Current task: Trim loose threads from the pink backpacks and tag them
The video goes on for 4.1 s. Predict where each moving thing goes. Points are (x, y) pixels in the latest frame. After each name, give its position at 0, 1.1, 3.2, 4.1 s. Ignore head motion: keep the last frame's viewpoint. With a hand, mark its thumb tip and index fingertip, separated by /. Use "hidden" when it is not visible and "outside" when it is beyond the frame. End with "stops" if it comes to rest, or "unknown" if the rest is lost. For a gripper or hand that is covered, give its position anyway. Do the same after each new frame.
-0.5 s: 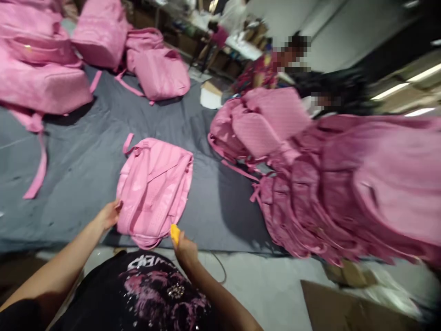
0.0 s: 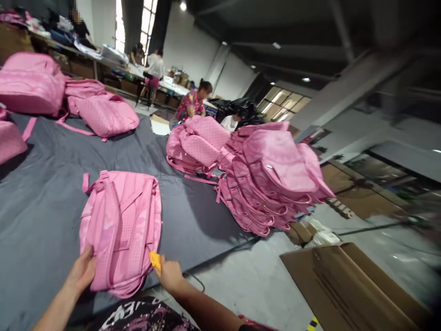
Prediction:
pink backpack: (123, 230) (112, 234) (161, 203) (166, 216)
yellow air blow gun: (156, 261) outside (174, 268) (196, 287)
left hand: (139, 237)/(151, 236) (141, 237)/(157, 238) (185, 256)/(181, 249) (194, 211)/(198, 206)
right hand: (204, 269)/(210, 258) (218, 309)/(219, 309) (222, 269)/(220, 270) (242, 273)/(236, 275)

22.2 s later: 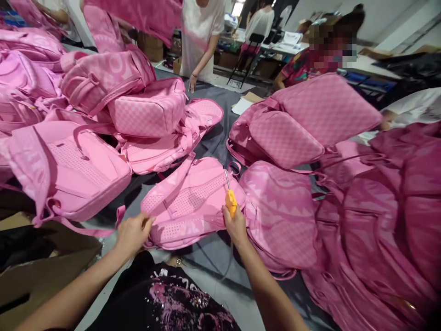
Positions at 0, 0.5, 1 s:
pink backpack: (189, 204) (194, 220) hidden
yellow air blow gun: (231, 202) (241, 216) (216, 227)
left hand: (206, 218)/(200, 216) (207, 198)/(215, 212) unknown
right hand: (273, 203)/(273, 199) (287, 209)/(283, 219) (263, 215)/(267, 219)

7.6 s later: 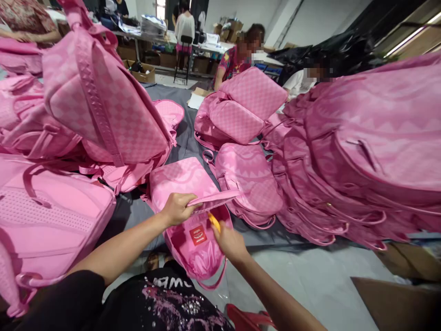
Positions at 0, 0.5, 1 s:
pink backpack: (191, 213) (188, 216) (199, 199)
yellow air blow gun: (214, 222) (218, 270) (207, 229)
left hand: (245, 201)/(243, 206) (235, 187)/(233, 192) (246, 187)/(241, 191)
right hand: (262, 228)/(263, 227) (268, 276)/(274, 290) (276, 242)/(255, 252)

